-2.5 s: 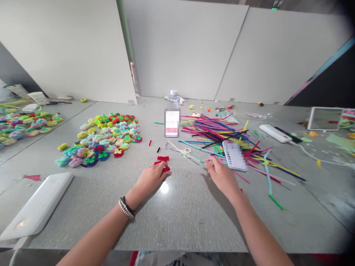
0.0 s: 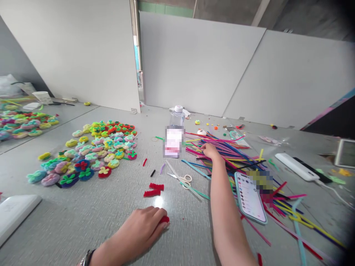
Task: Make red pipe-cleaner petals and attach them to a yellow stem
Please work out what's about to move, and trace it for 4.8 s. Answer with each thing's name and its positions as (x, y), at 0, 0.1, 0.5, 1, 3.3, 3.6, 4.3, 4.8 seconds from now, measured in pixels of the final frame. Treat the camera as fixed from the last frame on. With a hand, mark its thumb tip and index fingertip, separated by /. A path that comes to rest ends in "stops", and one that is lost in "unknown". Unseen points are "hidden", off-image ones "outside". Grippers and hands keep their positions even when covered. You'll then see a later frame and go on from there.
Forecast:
pale yellow pipe cleaner: hidden hidden hidden outside (261, 120) (229, 145) (212, 226) (223, 239)
red pipe-cleaner coil: (164, 219) (165, 220) (165, 219) (163, 219) (162, 220) (157, 205) (158, 209) (164, 229)
hot pink pipe cleaner: hidden hidden (224, 128) outside hidden hidden hidden hidden
left hand: (168, 222)/(164, 226) (168, 223)/(164, 226) (168, 222)/(164, 225) (167, 222)/(164, 223) (166, 223)/(163, 223) (159, 208)/(159, 208) (161, 213)/(163, 207) (170, 238)/(170, 227)
right hand: (200, 148)/(200, 148) (202, 146)/(202, 146) (223, 129)/(220, 128) outside (263, 120)/(251, 112) (245, 157)/(228, 145) (200, 218)/(190, 212) (196, 229)/(186, 225)

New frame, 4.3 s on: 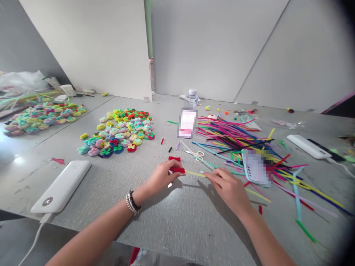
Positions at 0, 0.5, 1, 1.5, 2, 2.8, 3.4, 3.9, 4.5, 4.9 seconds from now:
pale yellow pipe cleaner: (222, 181) (231, 188) (225, 180) (225, 187) (226, 190) (226, 186) stops
red pipe-cleaner coil: (178, 171) (184, 183) (181, 173) (186, 183) (188, 185) (184, 178) (192, 180) (200, 172) (199, 172) (196, 174)
red pipe-cleaner coil: (175, 164) (175, 164) (175, 164) (175, 164) (175, 164) (175, 164) (176, 166) (177, 168) (179, 167) (182, 171)
left hand: (181, 173)/(182, 170) (190, 187)/(189, 182) (186, 176)/(183, 172) (189, 187)/(189, 183) (190, 189)/(189, 183) (185, 182)/(185, 177) (186, 180)/(187, 172) (179, 170)/(178, 167) (180, 169)/(183, 165) (182, 173)/(185, 170)
right hand: (212, 177)/(204, 174) (209, 183)/(201, 181) (215, 179)/(208, 175) (207, 184)/(200, 181) (202, 187)/(197, 186) (206, 183)/(200, 181) (207, 182)/(201, 181) (213, 176)/(208, 175) (213, 177)/(206, 174) (210, 179)/(203, 176)

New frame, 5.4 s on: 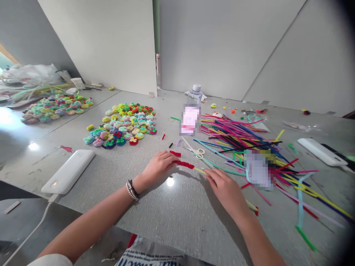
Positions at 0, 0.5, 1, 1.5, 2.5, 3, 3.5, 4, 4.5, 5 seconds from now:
pale yellow pipe cleaner: (216, 181) (220, 181) (222, 180) (219, 181) (215, 181) (226, 172) stops
red pipe-cleaner coil: (187, 165) (189, 168) (189, 169) (188, 170) (194, 173) (213, 166) (212, 165) (214, 163) (216, 165) (215, 166)
red pipe-cleaner coil: (176, 162) (178, 166) (179, 167) (178, 167) (183, 171) (198, 161) (198, 163) (200, 161) (201, 164) (200, 166)
red pipe-cleaner coil: (175, 154) (175, 154) (175, 154) (175, 154) (175, 154) (176, 155) (176, 160) stops
left hand: (177, 165)/(180, 162) (179, 167)/(181, 166) (180, 169)/(182, 168) (181, 171)/(182, 168) (186, 175)/(185, 172) (178, 161)/(178, 153) (178, 161)/(178, 159) (176, 160)/(178, 160) (176, 161)/(178, 160) (178, 163)/(179, 161)
right hand: (206, 175)/(203, 171) (211, 175)/(204, 174) (212, 175)/(205, 174) (210, 176)/(203, 176) (205, 177)/(199, 178) (224, 170)/(219, 169) (224, 169)/(217, 168) (227, 169)/(219, 167) stops

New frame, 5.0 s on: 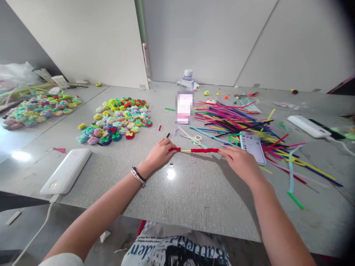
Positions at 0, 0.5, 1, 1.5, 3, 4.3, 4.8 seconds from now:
pale yellow pipe cleaner: (224, 153) (224, 152) (219, 155) (215, 155) (212, 159) stops
red pipe-cleaner coil: (212, 150) (212, 149) (207, 151) (204, 152) (199, 158) stops
red pipe-cleaner coil: (198, 151) (198, 150) (193, 151) (191, 153) (187, 161) stops
red pipe-cleaner coil: (175, 149) (175, 150) (176, 150) (176, 152) (179, 161) hidden hidden
left hand: (176, 151)/(177, 149) (176, 152)/(177, 149) (178, 152)/(179, 150) (177, 154)/(180, 152) (183, 165)/(178, 167) (182, 166)/(177, 169) (185, 167)/(177, 168)
right hand: (224, 153)/(217, 151) (225, 152)/(218, 152) (219, 154)/(212, 154) (216, 156)/(208, 155) (210, 160)/(206, 160) stops

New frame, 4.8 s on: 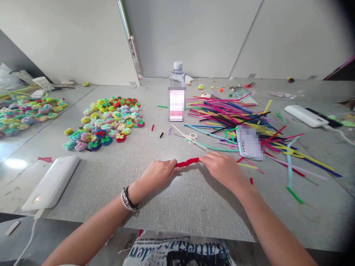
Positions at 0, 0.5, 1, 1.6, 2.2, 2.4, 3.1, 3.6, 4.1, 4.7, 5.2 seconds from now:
pale yellow pipe cleaner: (209, 160) (208, 160) (208, 161) (206, 160) (207, 161) (207, 161) (207, 161) (204, 164) (204, 167) stops
red pipe-cleaner coil: (193, 160) (192, 161) (192, 162) (193, 160) (192, 162) (192, 162) (191, 162) (190, 164) stops
left hand: (180, 169)/(172, 170) (181, 170)/(173, 171) (180, 170)/(172, 171) (179, 168)/(172, 169) (179, 170)/(172, 170) (179, 171)/(173, 171) (180, 171)/(173, 171) (183, 171)/(180, 167) (179, 171)/(179, 171) (182, 171)/(182, 168) (182, 171)/(178, 171)
right hand: (207, 161)/(201, 162) (207, 161)/(201, 164) (205, 161)/(201, 165) (204, 160)/(201, 166) (204, 161)/(200, 165) (204, 162)/(200, 165) (202, 162)/(200, 167) (196, 167)/(195, 169) (191, 170)/(189, 167) (192, 169)/(188, 164) (193, 168)/(191, 168)

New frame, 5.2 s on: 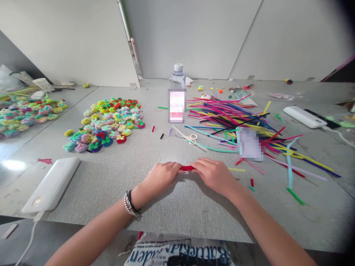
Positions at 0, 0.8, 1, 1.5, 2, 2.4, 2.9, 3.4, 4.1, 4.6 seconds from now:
pale yellow pipe cleaner: (203, 168) (212, 153) (209, 152) (212, 150) (210, 150) (205, 152) (197, 177) (194, 181) (192, 185) (182, 184)
red pipe-cleaner coil: (191, 168) (203, 150) (200, 151) (203, 147) (201, 148) (198, 147) (187, 149) (186, 155) (192, 157) (191, 157)
red pipe-cleaner coil: (183, 168) (189, 152) (186, 152) (190, 146) (187, 148) (184, 142) (177, 142) (175, 150) (183, 153) (182, 152)
red pipe-cleaner coil: hidden (175, 155) (173, 153) (178, 146) (172, 151) (172, 148) (176, 155) (178, 164) (182, 165) (180, 163)
left hand: (183, 172)/(179, 172) (175, 160)/(175, 153) (172, 157)/(170, 154) (164, 153)/(162, 143) (166, 155)/(165, 156) (168, 155)/(167, 158) (180, 161)/(180, 172) (182, 172)/(182, 179) (182, 173)/(183, 178) (182, 175)/(184, 178)
right hand: (194, 169)/(192, 169) (208, 153)/(205, 149) (209, 153)/(208, 152) (212, 151)/(208, 152) (213, 152)/(208, 152) (207, 155)/(201, 155) (188, 160)/(182, 161) (184, 165)/(178, 174) (184, 168)/(180, 178) (183, 166)/(180, 174)

